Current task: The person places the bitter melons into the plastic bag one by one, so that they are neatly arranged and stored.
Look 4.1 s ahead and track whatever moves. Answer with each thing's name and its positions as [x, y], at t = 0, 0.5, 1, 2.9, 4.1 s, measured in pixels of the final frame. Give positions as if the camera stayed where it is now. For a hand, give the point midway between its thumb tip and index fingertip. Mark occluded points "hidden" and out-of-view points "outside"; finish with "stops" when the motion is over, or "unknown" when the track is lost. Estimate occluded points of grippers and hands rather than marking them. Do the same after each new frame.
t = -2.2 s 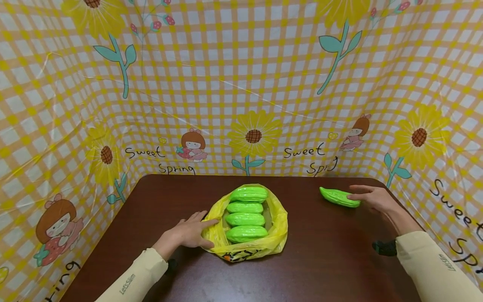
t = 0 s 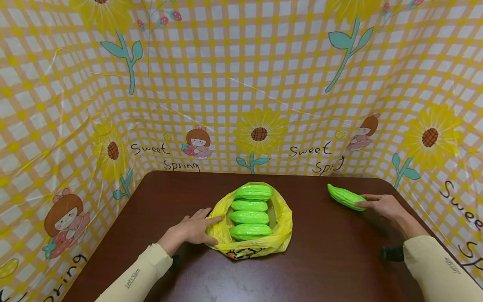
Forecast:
green bitter melon: [343, 197] [340, 197] [332, 194] [280, 189] [254, 200]

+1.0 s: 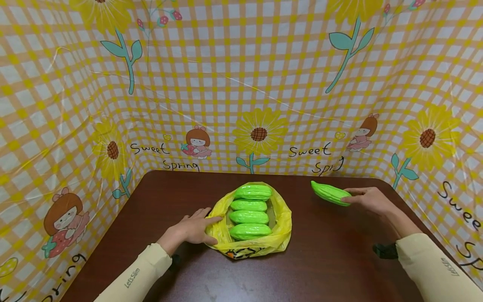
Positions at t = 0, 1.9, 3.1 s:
green bitter melon: [331, 194] [280, 189] [254, 200]
right hand: [352, 192] [303, 186] [278, 196]

